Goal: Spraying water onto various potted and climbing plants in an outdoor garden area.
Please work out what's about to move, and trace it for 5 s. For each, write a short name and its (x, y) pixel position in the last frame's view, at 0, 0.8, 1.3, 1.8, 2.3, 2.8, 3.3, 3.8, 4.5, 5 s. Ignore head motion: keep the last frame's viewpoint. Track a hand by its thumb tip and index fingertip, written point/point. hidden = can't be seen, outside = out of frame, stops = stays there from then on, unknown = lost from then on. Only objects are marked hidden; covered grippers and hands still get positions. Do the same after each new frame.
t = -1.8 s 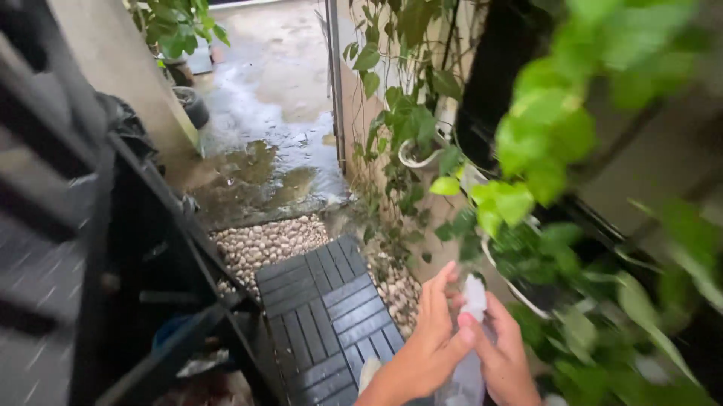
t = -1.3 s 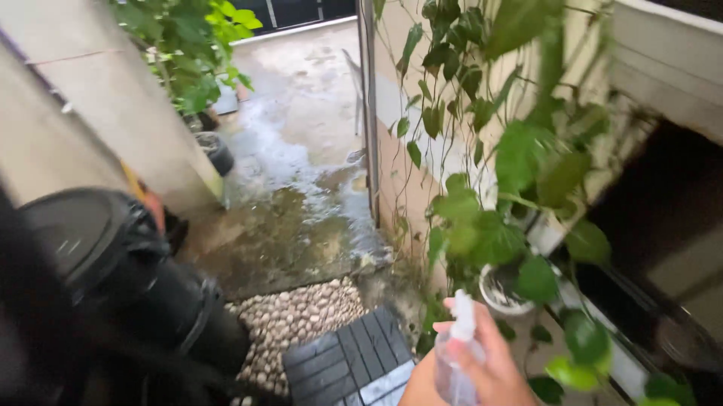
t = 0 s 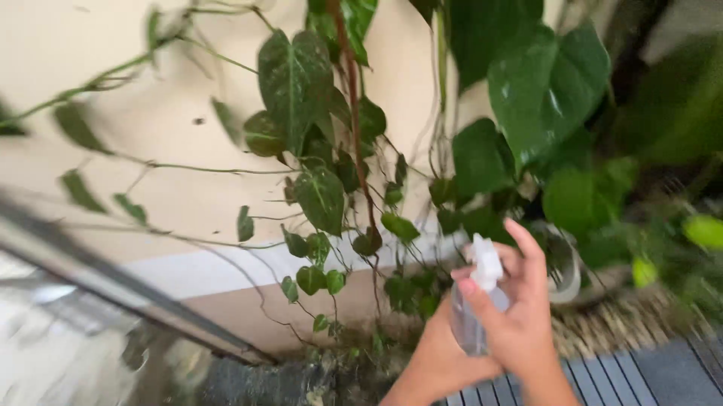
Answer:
clear spray bottle with lilac label: (476, 316) (530, 329) (692, 319) hidden outside outside hidden hidden hidden hidden
white trigger spray head with tube: (485, 262) (640, 214) hidden hidden hidden hidden hidden hidden hidden hidden
left hand: (513, 366)/(487, 281) (342, 366)/(372, 353) (326, 212)/(332, 172) unknown
right hand: (466, 284)/(505, 227) (578, 237)/(685, 149) unknown

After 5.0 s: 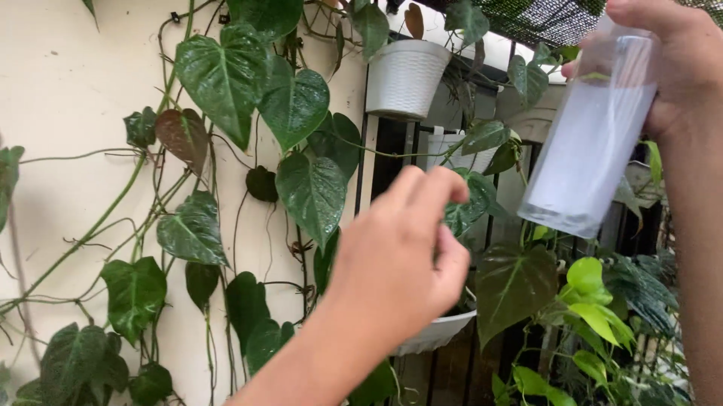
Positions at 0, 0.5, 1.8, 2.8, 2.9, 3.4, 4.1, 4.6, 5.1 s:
clear spray bottle with lilac label: (592, 141) (610, 230) (580, 298) outside outside outside outside outside outside
white trigger spray head with tube: (616, 14) (654, 97) (628, 207) (541, 384) (542, 387) outside outside outside outside
left hand: (444, 231)/(453, 195) (634, 312)/(542, 194) (561, 388)/(546, 322) (423, 385)/(421, 338) (413, 393)/(411, 351) outside outside outside unknown
right hand: (616, 13)/(605, 9) (650, 105)/(619, 101) (623, 217)/(589, 227) outside/(508, 398) outside/(503, 391) outside outside outside outside

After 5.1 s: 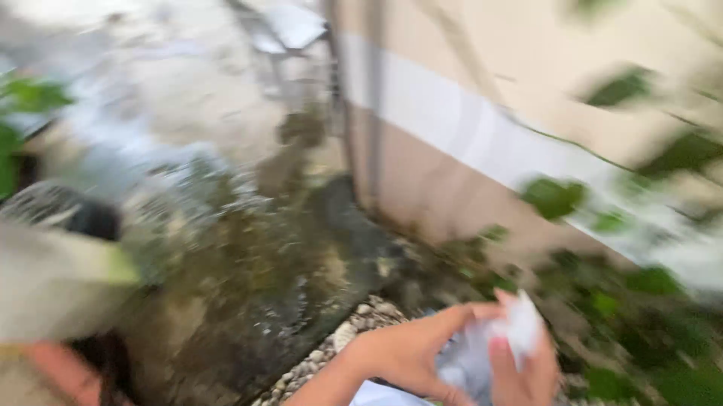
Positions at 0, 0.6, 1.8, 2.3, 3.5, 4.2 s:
clear spray bottle with lilac label: (472, 359) (230, 157) outside outside outside outside
white trigger spray head with tube: (520, 324) (237, 122) outside outside outside outside
left hand: outside/(493, 310) (253, 165)/(212, 138) outside outside outside outside
right hand: (500, 340)/(498, 312) (225, 138)/(228, 142) outside outside outside outside

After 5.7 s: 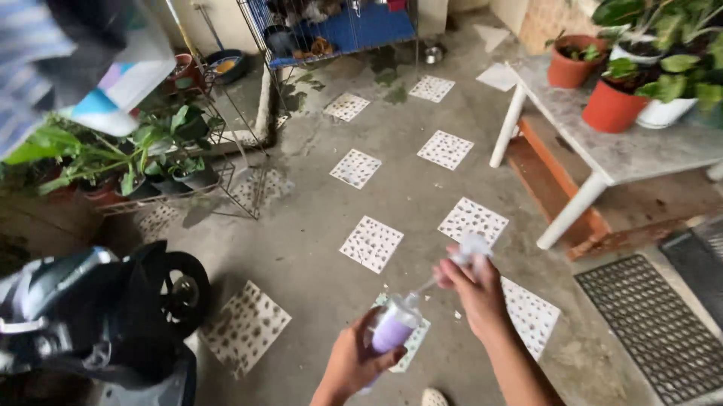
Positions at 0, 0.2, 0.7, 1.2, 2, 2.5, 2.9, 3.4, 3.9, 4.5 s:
clear spray bottle with lilac label: (393, 329) (357, 251) (337, 138) (314, 61) (235, 12) (203, 5) (172, 17) (150, 3) outside (207, 27)
white trigger spray head with tube: (471, 248) (415, 174) (373, 90) (352, 24) outside outside outside outside outside (195, 4)
left hand: (402, 354)/(384, 312) (369, 264)/(352, 242) (340, 144)/(333, 136) (321, 62)/(310, 60) (241, 9)/(231, 13) (210, 3)/(198, 8) (179, 16)/(166, 18) (154, 4)/(146, 5) outside/(171, 1) (210, 27)/(203, 27)
right hand: (448, 264)/(452, 252) (399, 187)/(403, 176) (362, 102)/(364, 97) (343, 32)/(345, 31) outside outside outside outside outside (194, 6)/(196, 3)

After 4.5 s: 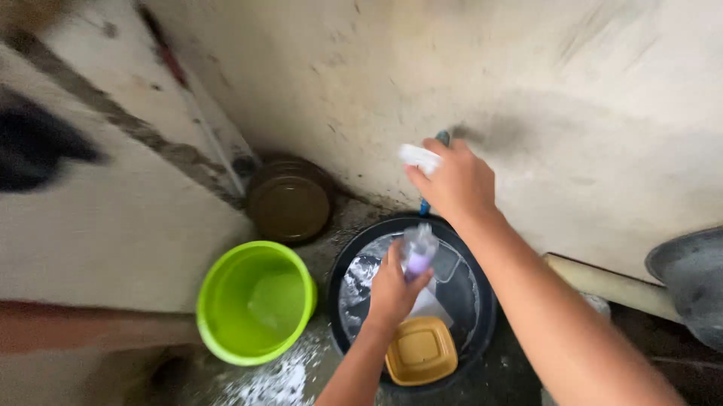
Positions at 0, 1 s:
clear spray bottle with lilac label: (417, 254) (417, 235)
left hand: (433, 272)/(401, 240) (429, 244)/(411, 211)
right hand: (408, 169)/(424, 148) (414, 186)/(425, 167)

